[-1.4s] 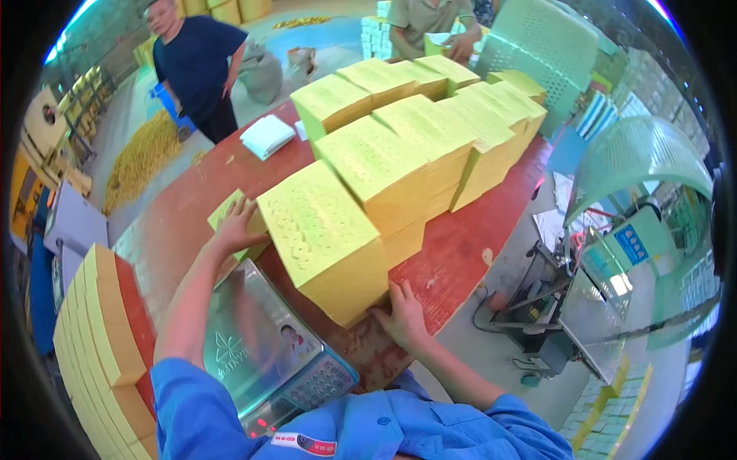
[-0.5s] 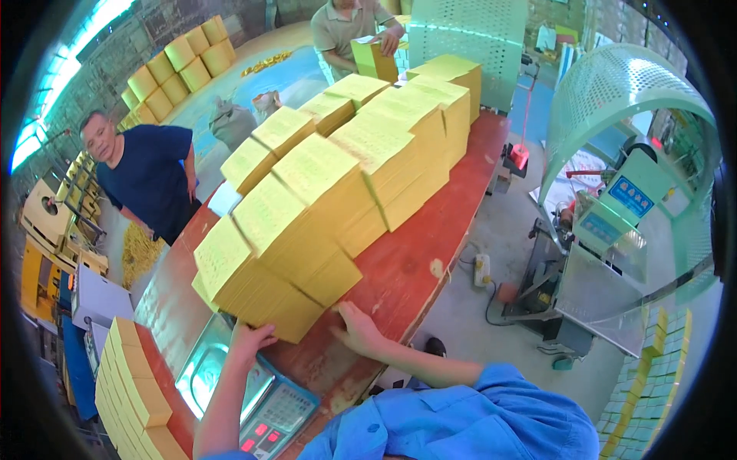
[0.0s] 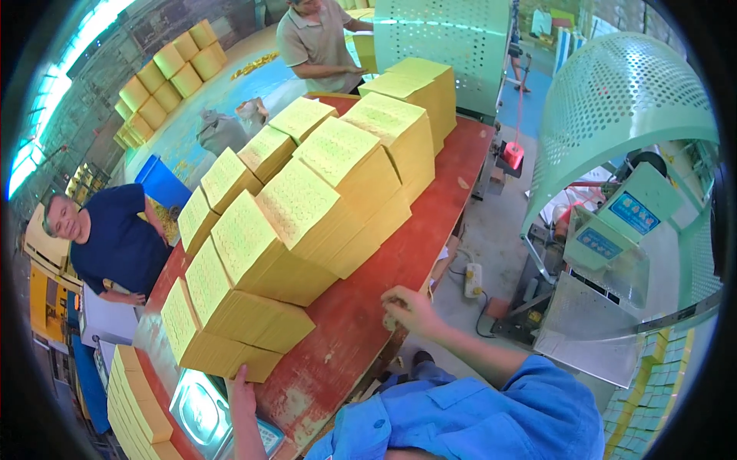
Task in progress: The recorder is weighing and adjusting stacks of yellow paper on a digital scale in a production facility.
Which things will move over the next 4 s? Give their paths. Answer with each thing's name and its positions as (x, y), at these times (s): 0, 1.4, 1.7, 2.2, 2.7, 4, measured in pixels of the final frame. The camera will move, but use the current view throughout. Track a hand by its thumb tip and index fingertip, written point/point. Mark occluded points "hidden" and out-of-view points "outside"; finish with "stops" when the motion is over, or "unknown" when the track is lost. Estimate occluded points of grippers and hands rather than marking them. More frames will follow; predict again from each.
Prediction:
left hand: (242, 368)/(228, 356) (256, 371)/(240, 359) (260, 370)/(243, 356) (256, 369)/(238, 360) (264, 377)/(242, 366) (253, 359)/(234, 346)
right hand: (388, 305)/(385, 299) (392, 220)/(421, 181) (389, 219)/(415, 180) (396, 219)/(417, 184) (394, 230)/(412, 185) (421, 194)/(428, 179)

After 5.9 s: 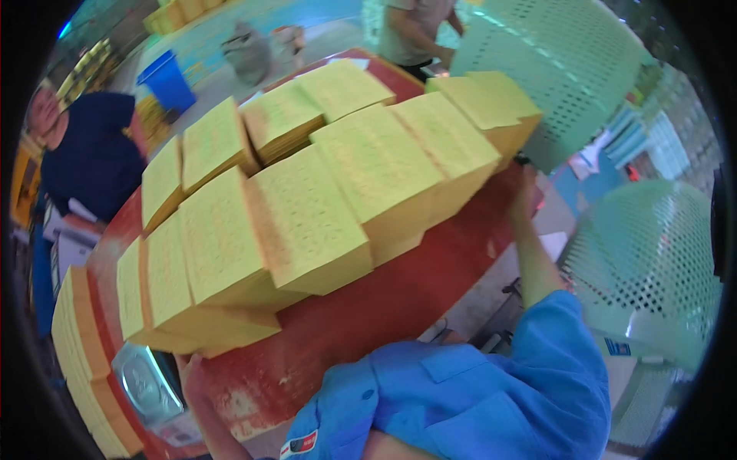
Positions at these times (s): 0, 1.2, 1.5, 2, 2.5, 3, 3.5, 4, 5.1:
tall yellow paper stack: (140, 301) (145, 303) (141, 308) (140, 305) (135, 315) (141, 299) (167, 300) (164, 312) (136, 300)
left hand: (200, 353)/(184, 333) (216, 349)/(199, 335) (209, 348)/(189, 332) (206, 348)/(190, 328) (203, 359)/(190, 341) (208, 349)/(194, 330) (218, 341)/(209, 326) (224, 350)/(209, 333) (206, 342)/(187, 333)
right hand: (522, 174)/(528, 166) (384, 249)/(433, 207) (367, 248)/(416, 203) (537, 162)/(526, 158) (505, 129)/(491, 127) (521, 140)/(517, 139) (355, 79)/(344, 81) (257, 73)/(248, 79) (495, 126)/(495, 126)

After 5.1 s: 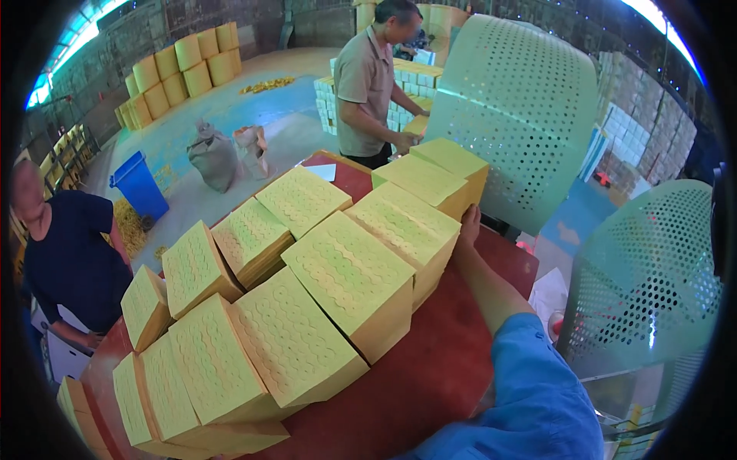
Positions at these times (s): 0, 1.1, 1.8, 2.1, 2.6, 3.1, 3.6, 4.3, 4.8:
tall yellow paper stack: (138, 412) (147, 413) (151, 417) (184, 423) stops
left hand: (220, 456)/(197, 447) (196, 453)/(184, 439) (208, 450)/(188, 436) outside unknown
right hand: (473, 205)/(473, 203) (486, 246)/(477, 246) (353, 367)/(345, 371) outside unknown

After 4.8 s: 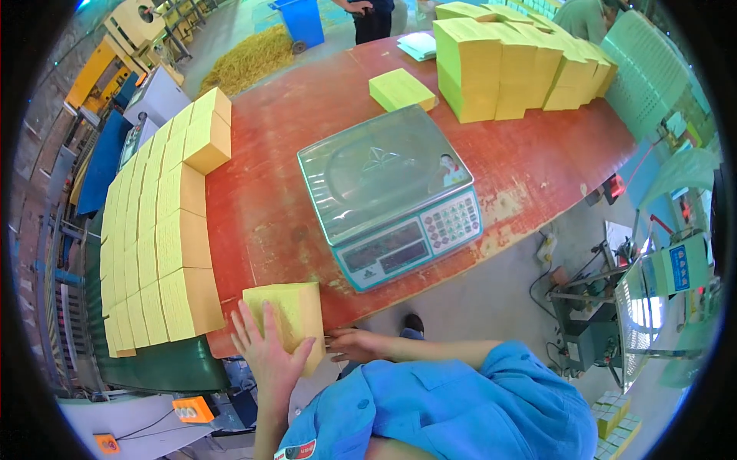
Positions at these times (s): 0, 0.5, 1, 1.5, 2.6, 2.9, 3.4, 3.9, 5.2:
yellow paper block: (284, 322) (281, 281) (367, 142) (360, 175) stops
yellow paper block: (207, 140) (207, 140) (207, 140) (207, 140) (265, 295) (278, 311) (295, 323) (293, 334) (341, 100)
left hand: (309, 342)/(268, 307) (239, 323)/(254, 285) (316, 168)/(365, 144) (208, 148)/(208, 150) (287, 321)/(287, 276) (261, 354)/(239, 348) (286, 353)/(287, 331) (268, 369)/(273, 341) (298, 73)/(311, 86)
right hand: (331, 343)/(315, 336) (337, 341)/(314, 293) (376, 155)/(364, 107) (282, 274)/(266, 243) (265, 269)/(248, 242) (285, 298)/(279, 286) (315, 315)/(309, 286) (350, 305)/(341, 285) (384, 92)/(380, 108)

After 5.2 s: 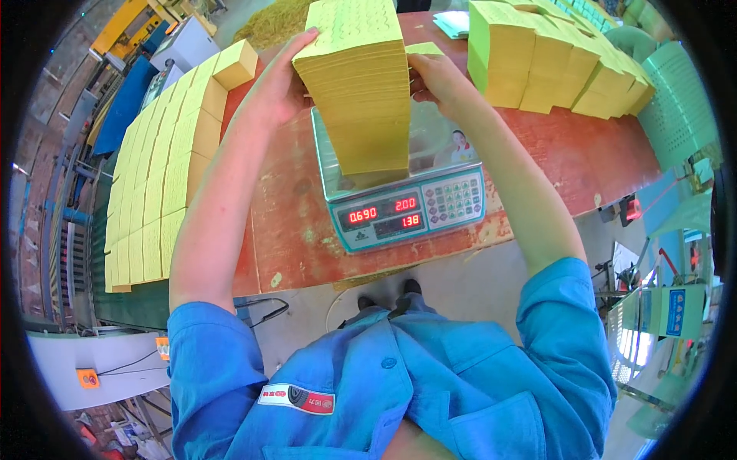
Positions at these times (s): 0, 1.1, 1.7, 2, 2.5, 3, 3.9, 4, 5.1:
thin sheaf of yellow paper: (423, 49) (423, 49) (423, 49) (423, 49) (423, 49) (423, 49) (420, 62) (420, 62) (488, 126)
left hand: (312, 29)/(328, 43) (259, 247)/(248, 229) (267, 274)/(253, 255) (267, 273)/(252, 254) (270, 221)/(261, 209) (273, 228)/(265, 216) (299, 339)/(285, 333) (299, 337)/(285, 331) (462, 129)/(469, 126)
right hand: (401, 58)/(396, 73) (520, 150)/(520, 137) (516, 184)/(520, 165) (515, 184)/(520, 166) (517, 183)/(521, 167) (474, 98)/(473, 92) (435, 76)/(435, 73) (435, 75)/(436, 73) (522, 168)/(519, 146)

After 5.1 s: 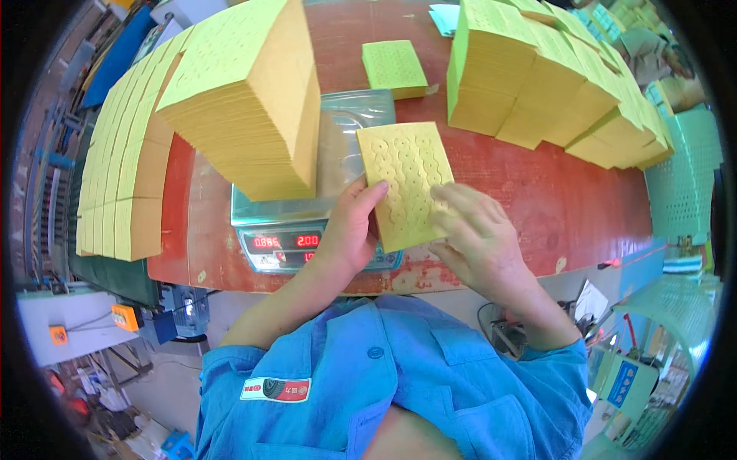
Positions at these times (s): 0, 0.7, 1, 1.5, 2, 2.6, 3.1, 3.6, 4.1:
thin sheaf of yellow paper: (407, 184) (226, 36) (230, 17) (233, 27) (236, 36) (235, 43) stops
left hand: (381, 176)/(401, 167) (161, 33)/(176, 51) (192, 13)/(191, 31) (204, 28)/(199, 47) (209, 35)/(204, 52) (180, 66)/(199, 78) (204, 252)/(195, 233) (204, 256)/(195, 238) (138, 200)/(138, 178)
right hand: (443, 242)/(444, 217) (360, 66)/(361, 59) (285, 15)/(300, 13) (280, 25)/(297, 21) (276, 36)/(293, 31) (330, 50)/(352, 37) (464, 214)/(467, 197) unknown

